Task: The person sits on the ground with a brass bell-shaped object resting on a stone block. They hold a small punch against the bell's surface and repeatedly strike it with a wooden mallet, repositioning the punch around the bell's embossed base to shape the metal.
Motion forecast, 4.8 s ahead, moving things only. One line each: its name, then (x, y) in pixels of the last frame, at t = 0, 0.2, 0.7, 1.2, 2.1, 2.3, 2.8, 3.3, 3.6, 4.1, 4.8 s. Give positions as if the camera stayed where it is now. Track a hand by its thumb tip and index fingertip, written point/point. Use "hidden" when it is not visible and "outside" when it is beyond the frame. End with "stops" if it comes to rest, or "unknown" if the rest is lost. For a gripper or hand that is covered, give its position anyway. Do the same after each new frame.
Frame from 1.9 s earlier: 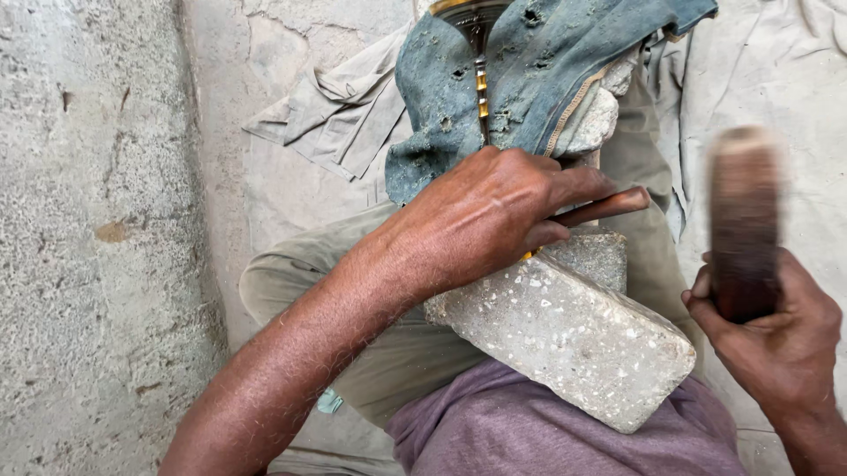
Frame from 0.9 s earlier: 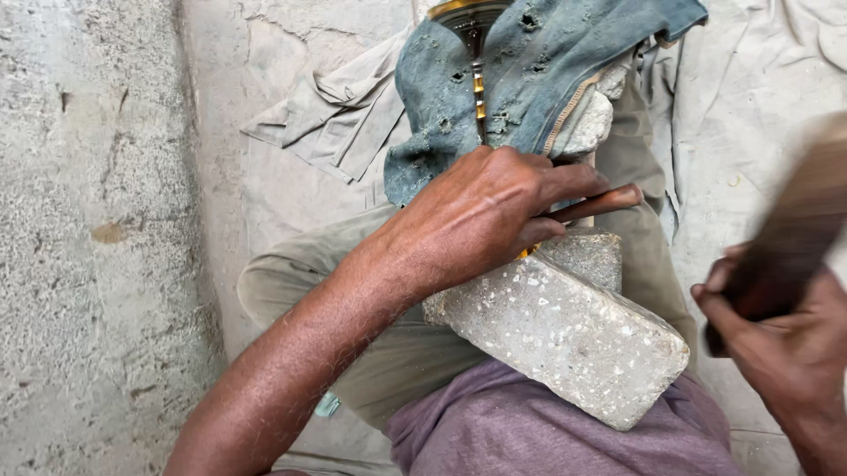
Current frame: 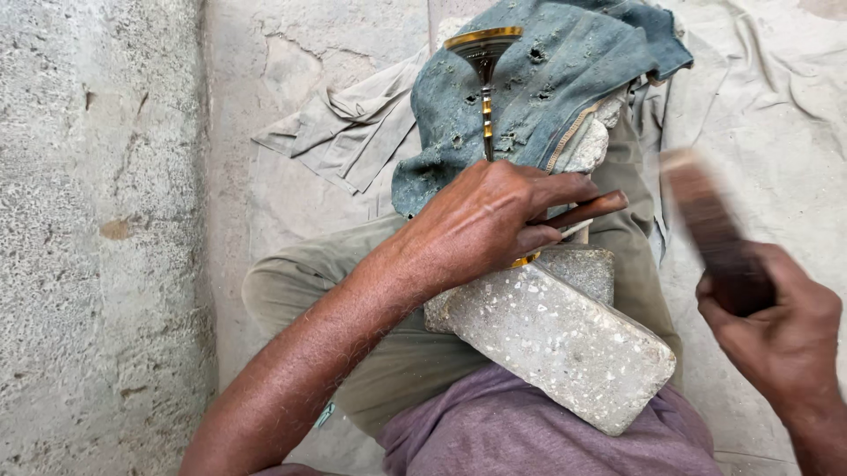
small punch with brown handle: (580, 214) (582, 212) (588, 210) (591, 209) (391, 186) (468, 196) (532, 177) (559, 188) (565, 189) (570, 190) (577, 194)
dark wooden mallet stick: (715, 234) (780, 230) (801, 273) (816, 271) (796, 341) (813, 280) outside outside (807, 143) outside outside
left hand: (566, 240)/(606, 190) (571, 237)/(617, 190) (569, 238)/(612, 181) (567, 242)/(611, 181) (415, 199)/(391, 159) (481, 222)/(466, 172) (540, 218)/(535, 155) (554, 225)/(553, 159) (559, 226)/(558, 161) (565, 230)/(570, 160) (570, 235)/(584, 159)
right hand: (701, 294)/(721, 259) (705, 290)/(726, 262) (724, 279)/(756, 256) (735, 286)/(762, 256) (690, 326)/(713, 312) (737, 292)/(761, 277) (813, 261)/outside outside outside outside outside

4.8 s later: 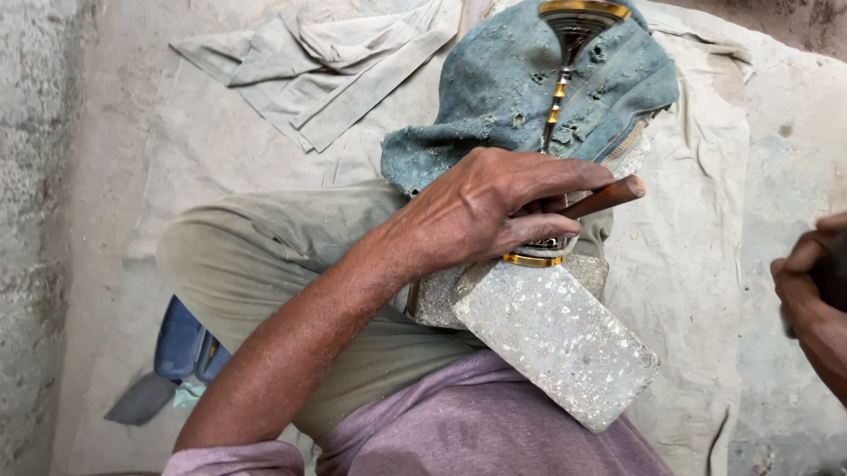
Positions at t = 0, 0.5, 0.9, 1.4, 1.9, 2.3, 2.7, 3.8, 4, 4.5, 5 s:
small punch with brown handle: (596, 202) (601, 206) (600, 207) (601, 211) (599, 214) (598, 217) (600, 217) (547, 177) (550, 184) (548, 191) (497, 174)
dark wooden mallet stick: (831, 275) (844, 279) (833, 226) (740, 242) (826, 310) (791, 274) (806, 331) (749, 192) (746, 135) (661, 174) (704, 189)
left hand: (578, 241)/(612, 170) (579, 245)/(618, 178) (580, 245)/(627, 183) (577, 247)/(625, 187) (573, 244)/(622, 185) (573, 245)/(620, 187) (575, 242)/(625, 188) (545, 217)/(551, 149) (544, 224)/(555, 156) (535, 212)/(553, 155) (510, 202)/(493, 151)
right hand: (762, 278)/(778, 266) (767, 280)/(784, 265) (759, 285)/(769, 268) (759, 302)/(776, 272) (754, 290)/(778, 282) (754, 308)/(775, 291) (764, 305)/(769, 297) (693, 193)/(710, 165) (690, 192)/(704, 165) (703, 214)/(711, 191) (661, 257)/(681, 212)

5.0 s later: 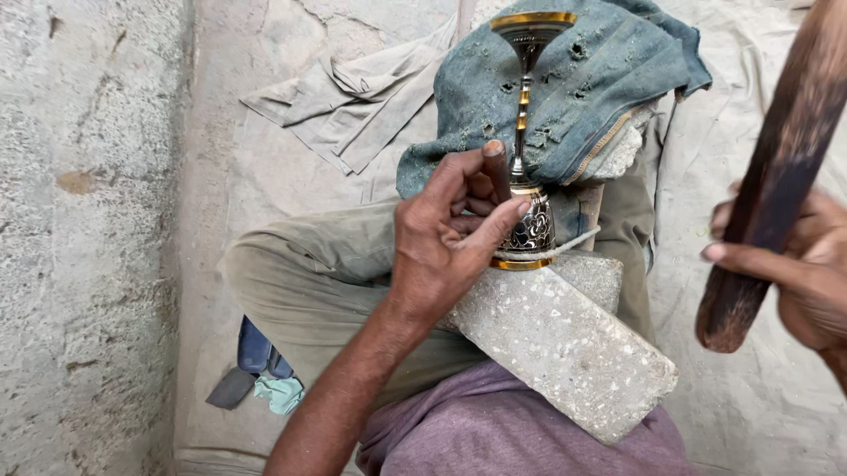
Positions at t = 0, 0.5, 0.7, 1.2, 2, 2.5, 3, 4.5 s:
small punch with brown handle: (500, 180) (499, 177) (493, 171) (486, 170) (502, 182) (506, 179) (513, 176) (529, 158)
dark wooden mallet stick: (778, 172) (712, 65) (627, 62) (582, 93) (584, 128) (586, 119) (589, 102) (801, 150)
left hand: (516, 206)/(494, 158) (522, 199)/(488, 149) (515, 195)/(481, 147) (511, 198)/(479, 150) (519, 205)/(495, 152) (524, 207)/(507, 150) (527, 209)/(513, 151) (538, 195)/(532, 122)
right hand: (727, 255)/(751, 201) (748, 171)/(763, 160) (756, 134)/(746, 82) (723, 130)/(650, 56) (717, 144)/(630, 61) (676, 136)/(629, 71) (687, 155)/(654, 73) (684, 190)/(725, 115)

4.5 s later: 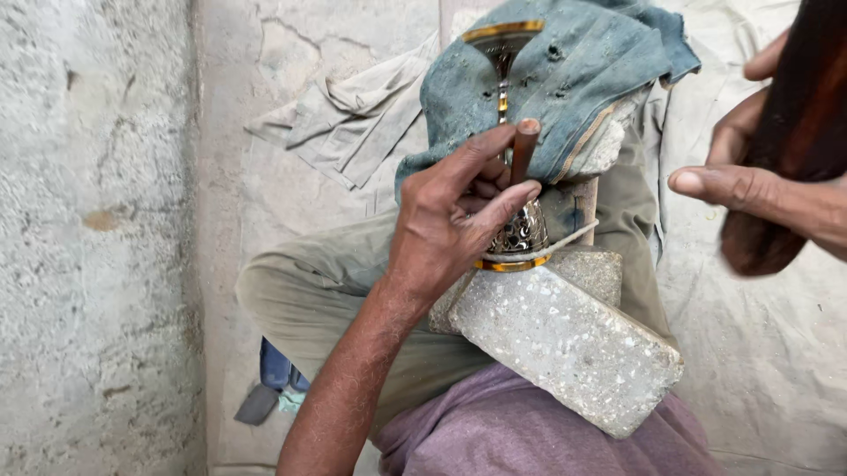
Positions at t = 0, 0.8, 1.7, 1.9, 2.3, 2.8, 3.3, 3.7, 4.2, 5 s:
small punch with brown handle: (520, 159) (519, 151) (537, 152) (539, 153) (544, 154) (553, 154) (559, 157) (563, 159) (570, 158) (567, 150)
dark wooden mallet stick: (798, 126) (699, 55) (753, 68) (735, 77) (693, 122) (758, 92) (831, 145) (777, 103) (833, 106) (820, 198)
left hand: (533, 194)/(519, 123) (529, 193)/(513, 125) (542, 199)/(536, 126) (541, 198)/(538, 126) (541, 202)/(549, 125) (544, 202)/(558, 124) (553, 201)/(569, 124) (555, 202)/(575, 129) (556, 202)/(583, 126) (559, 197)/(585, 121)
right hand: (682, 176)/(716, 97) (729, 136)/(710, 63) (736, 146)/(704, 105) (765, 170)/(727, 124) (771, 174)/(751, 131) (786, 194)/(767, 148) (773, 196)/(773, 182) (765, 200)/(766, 177) (765, 197)/(781, 158) (752, 217)/(782, 183)

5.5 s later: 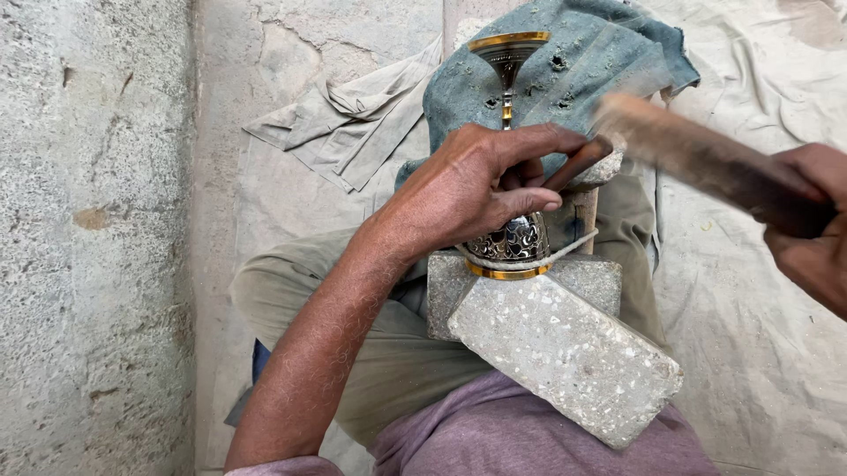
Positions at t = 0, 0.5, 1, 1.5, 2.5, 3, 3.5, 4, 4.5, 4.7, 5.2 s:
small punch with brown handle: (573, 167) (559, 155) (493, 166) (508, 166) (457, 228) (460, 213) (463, 202) (465, 194) (469, 186) (447, 192) (344, 225)
dark wooden mallet stick: (715, 165) (834, 177) (735, 79) outside (750, 32) (639, 208) (636, 198) (636, 200) (628, 192) (640, 198) (643, 203)
left hand: (555, 209)/(587, 135) (548, 198)/(563, 131) (517, 196)/(498, 146) (526, 200)/(505, 152) (502, 255)/(494, 240) unknown
right hand: (758, 205)/(783, 173) (759, 187)/(773, 135) (769, 171)/(779, 139) (765, 72)/(733, 47) (746, 152)/(776, 121) (590, 232)/(603, 222) (592, 236)/(600, 223) (590, 228)/(601, 219) (583, 221)/(594, 214) (589, 224)/(603, 217) (598, 235)/(609, 223)

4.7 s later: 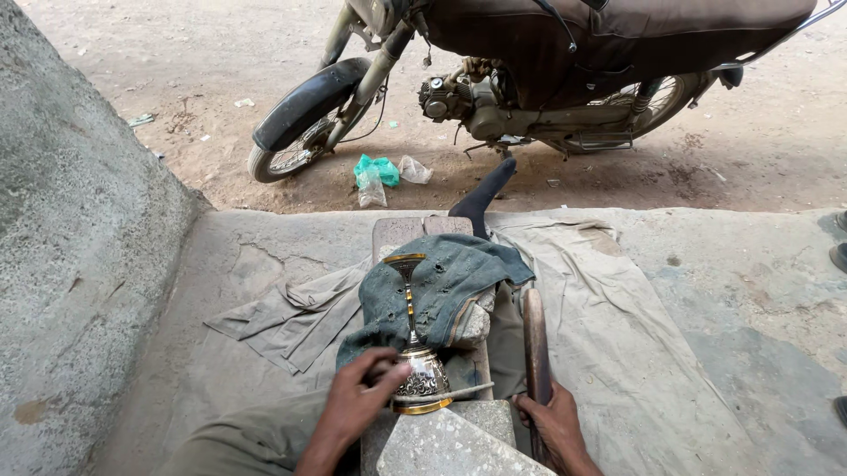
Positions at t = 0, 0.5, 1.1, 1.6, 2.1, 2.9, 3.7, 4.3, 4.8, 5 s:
small punch with brown handle: (381, 366) (286, 401) (425, 343) (463, 347) (481, 364) (482, 364) (490, 371) (492, 377) stops
dark wooden mallet stick: (537, 360) (542, 364) (554, 386) (602, 353) (619, 383) (630, 422) (695, 461) (644, 437) outside (627, 442)
left hand: (401, 366)/(392, 357) (276, 415)/(293, 395) (430, 373)/(427, 340) (459, 379)/(467, 328) (474, 395)/(489, 339) (470, 399)/(495, 340) (477, 403)/(503, 347) (477, 408)/(510, 355) stops
right hand: (505, 386)/(515, 380) (516, 396)/(523, 386) (531, 416)/(535, 399) (580, 429)/(589, 401) (624, 464)/(641, 458) outside/(670, 470) outside/(648, 457) (637, 472)/outside (641, 464)/(657, 474) outside

